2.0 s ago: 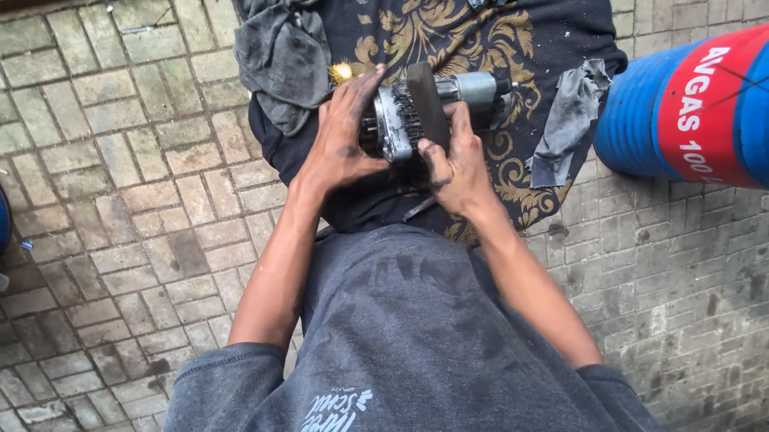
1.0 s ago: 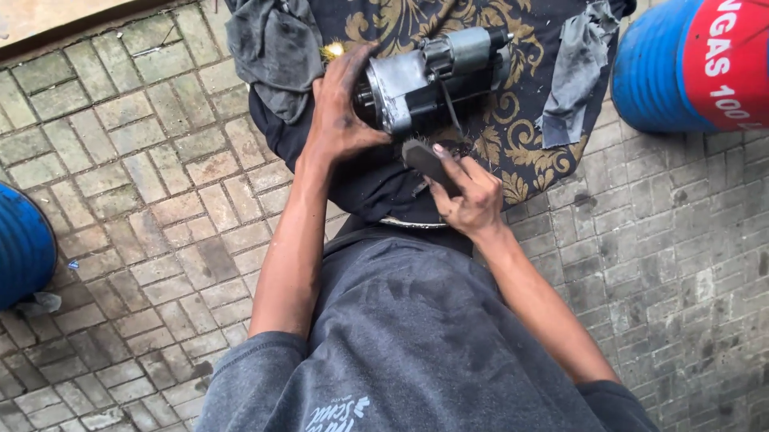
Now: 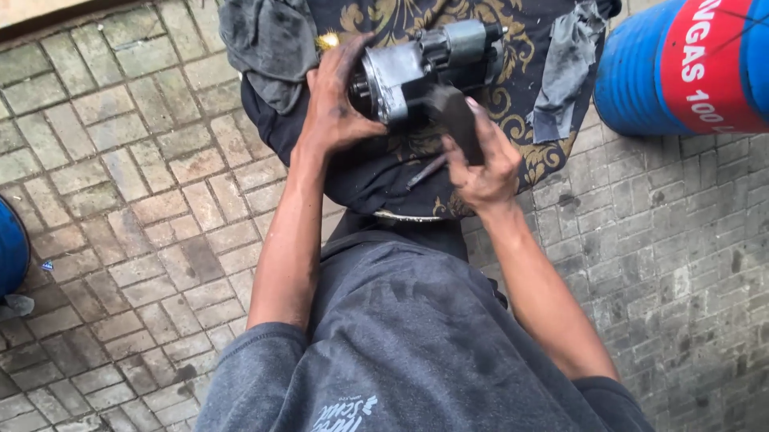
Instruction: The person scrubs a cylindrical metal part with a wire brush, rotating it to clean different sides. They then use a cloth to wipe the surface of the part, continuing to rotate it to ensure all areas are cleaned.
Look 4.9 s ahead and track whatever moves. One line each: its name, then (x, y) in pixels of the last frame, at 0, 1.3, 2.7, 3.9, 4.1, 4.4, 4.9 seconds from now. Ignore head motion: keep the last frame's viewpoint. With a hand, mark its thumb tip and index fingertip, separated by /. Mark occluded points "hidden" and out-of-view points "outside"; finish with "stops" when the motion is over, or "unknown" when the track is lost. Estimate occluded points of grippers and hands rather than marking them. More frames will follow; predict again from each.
metal starter motor: (427, 70) (398, 82) (426, 61) (416, 65) (423, 57) (417, 71) (430, 68)
dark wire brush: (458, 122) (388, 70) (369, 51) (386, 111) (362, 52) (388, 122) (466, 97)
left hand: (393, 128)/(367, 37) (392, 126)/(358, 42) (394, 120)/(354, 46) (396, 123)/(360, 41) (389, 123)/(353, 50) (393, 120)/(359, 43) (387, 138)/(341, 53)
right hand: (447, 140)/(476, 105) (394, 95)/(393, 42) (380, 80)/(382, 30) (399, 138)/(399, 85) (375, 79)/(374, 28) (397, 147)/(398, 95) (463, 129)/(461, 73)

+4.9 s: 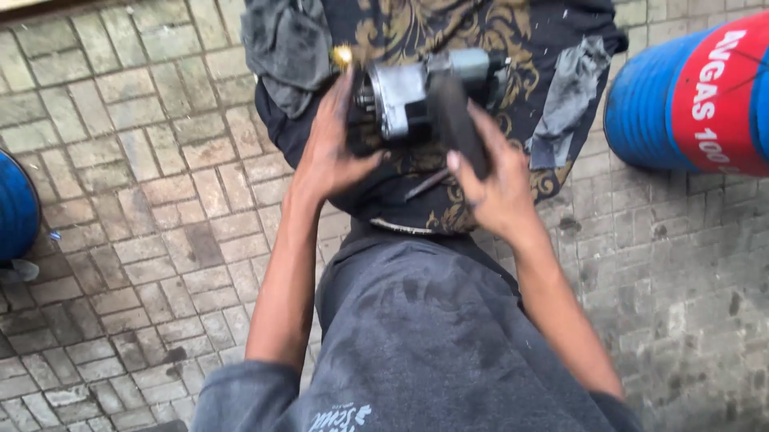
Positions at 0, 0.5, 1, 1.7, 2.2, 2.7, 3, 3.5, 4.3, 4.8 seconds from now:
metal starter motor: (428, 94) (468, 89) (477, 84) (464, 80) (457, 77) (457, 77) (457, 77) (435, 87) (429, 83) (430, 80)
dark wire brush: (459, 124) (454, 196) (466, 202) (463, 193) (474, 195) (387, 160) (376, 125) (379, 76) (375, 158) (398, 125)
left hand: (386, 150)/(350, 68) (398, 118)/(383, 103) (396, 111)/(382, 97) (392, 111)/(374, 98) (338, 123)/(340, 124) (380, 160)/(357, 132) (390, 133)/(363, 108) (389, 92)/(370, 56) (384, 170)/(386, 140) (409, 136)/(404, 103)
right hand: (452, 154)/(458, 100) (472, 209)/(463, 188) (468, 150)/(468, 130) (489, 199)/(482, 183) (509, 213)/(491, 184) (428, 199)/(421, 150) (470, 56)/(467, 33) (448, 48)/(450, 67) stops

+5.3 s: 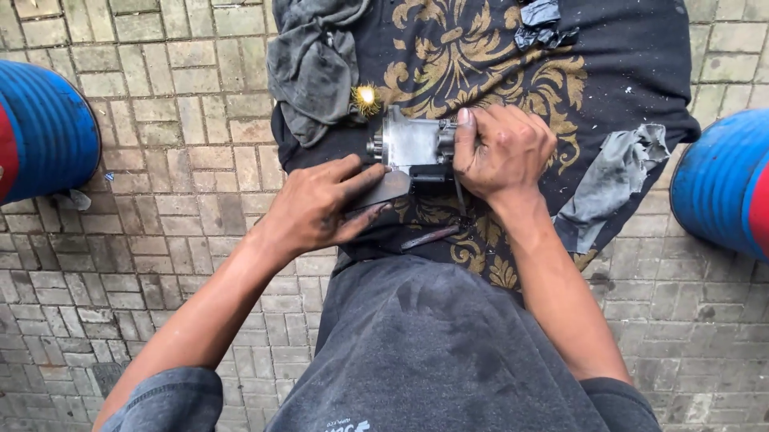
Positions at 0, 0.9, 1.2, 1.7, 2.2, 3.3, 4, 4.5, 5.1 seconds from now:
dark wire brush: (373, 194) (374, 150) (367, 171) (336, 216) (343, 223) (353, 233) stops
small thin scraping tool: (430, 236) (430, 236) (430, 236) (430, 236) hidden (392, 156) (392, 157) (393, 158) (395, 181)
left hand: (376, 209)/(382, 173) (380, 170)/(385, 132) (373, 190)/(378, 153) (352, 236)/(363, 205) (351, 228)/(355, 202) (404, 211)/(394, 103) (404, 197)/(386, 100) (408, 196)/(387, 102) (405, 209)/(393, 107)
right hand: (469, 118)/(470, 134) (466, 118)/(469, 133) (467, 117)/(468, 133) (460, 122)/(464, 120) (424, 255)/(415, 250) (382, 166)/(375, 162) (396, 180)/(389, 170) (394, 170)/(388, 158) (395, 196)/(389, 193)

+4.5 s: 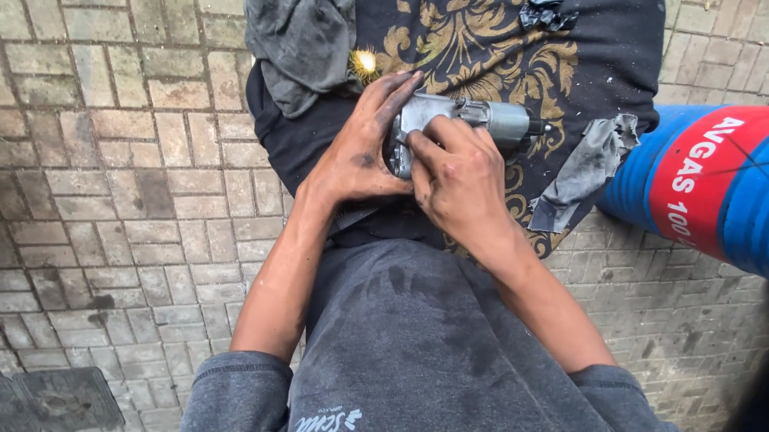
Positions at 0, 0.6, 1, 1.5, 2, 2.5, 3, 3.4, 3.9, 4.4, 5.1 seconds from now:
small thin scraping tool: (404, 139) (406, 164) hidden hidden hidden hidden hidden (395, 180) (394, 169) (393, 158) hidden
left hand: (427, 181)/(419, 76) (428, 195)/(421, 82) (421, 187)/(421, 79) (422, 185)/(419, 77) (418, 188)/(417, 79) (427, 203)/(420, 85) (429, 190)/(421, 81) (427, 186)/(424, 82) (427, 193)/(425, 83) (420, 179)/(430, 83) (431, 189)/(420, 79)
right hand: (418, 153)/(413, 139) (422, 181)/(410, 178) (413, 187)/(401, 173) (411, 181)/(405, 163) (411, 145)/(401, 133) (410, 178)/(402, 168) (412, 176)/(403, 163) (412, 191)/(401, 178) (423, 190)/(416, 175) (412, 166)/(402, 156) (429, 170)/(428, 166)

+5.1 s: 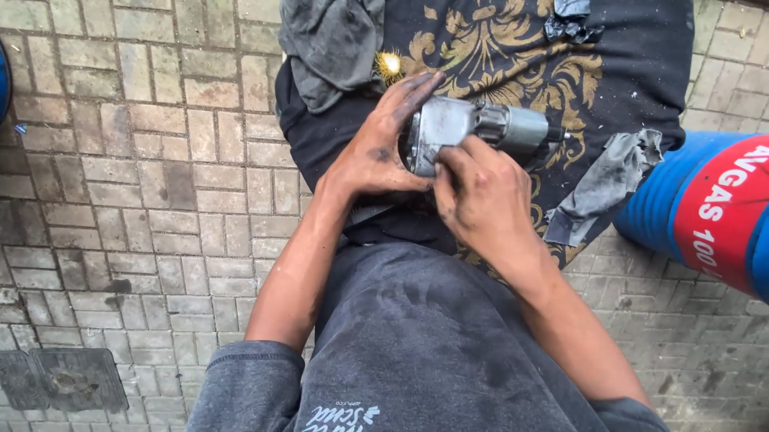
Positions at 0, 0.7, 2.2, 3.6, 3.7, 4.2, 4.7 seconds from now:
metal starter motor: (473, 132) (487, 126) (467, 127) (482, 123) (481, 127) (487, 142) (480, 142)
small thin scraping tool: hidden hidden hidden (417, 148) (427, 166) (470, 243) (470, 243)
left hand: (443, 185)/(439, 76) (433, 179)/(431, 72) (435, 173)/(432, 73) (439, 189)/(437, 73) (437, 194)/(436, 72) (372, 240)/(351, 188) (371, 229)/(351, 190)
right hand: (442, 164)/(441, 161) (431, 113)/(421, 111) (431, 152)/(423, 145) (433, 154)/(426, 150) (438, 172)/(431, 169) (536, 184)/(547, 169) (513, 100)/(511, 100)

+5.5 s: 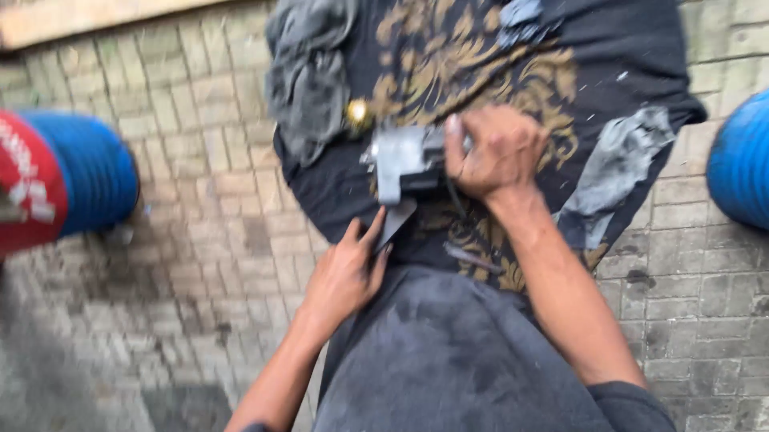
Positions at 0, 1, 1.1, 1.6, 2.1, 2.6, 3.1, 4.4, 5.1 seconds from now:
metal starter motor: (433, 156) (403, 165) (412, 167) (408, 142) (414, 135) (418, 140) (416, 140) (398, 152) (416, 151)
dark wire brush: (384, 234) (413, 181) (387, 187) (363, 142) (360, 115) (367, 117) (357, 115) (369, 175) (346, 194)
left hand: (387, 252)/(386, 209) (373, 237)/(351, 144) (376, 225)/(351, 110) (371, 206)/(377, 118) (377, 196)/(383, 113) (383, 194)/(384, 114) (384, 193)/(377, 112) (374, 202)/(375, 119) (386, 198)/(378, 112)
right hand: (453, 127)/(464, 134) (410, 210)/(438, 165) (387, 210)/(409, 161) (351, 165)/(367, 136) (347, 139)/(366, 99) (361, 141)/(378, 105) (353, 140)/(370, 99) (355, 199)/(376, 160) (335, 221)/(357, 178)

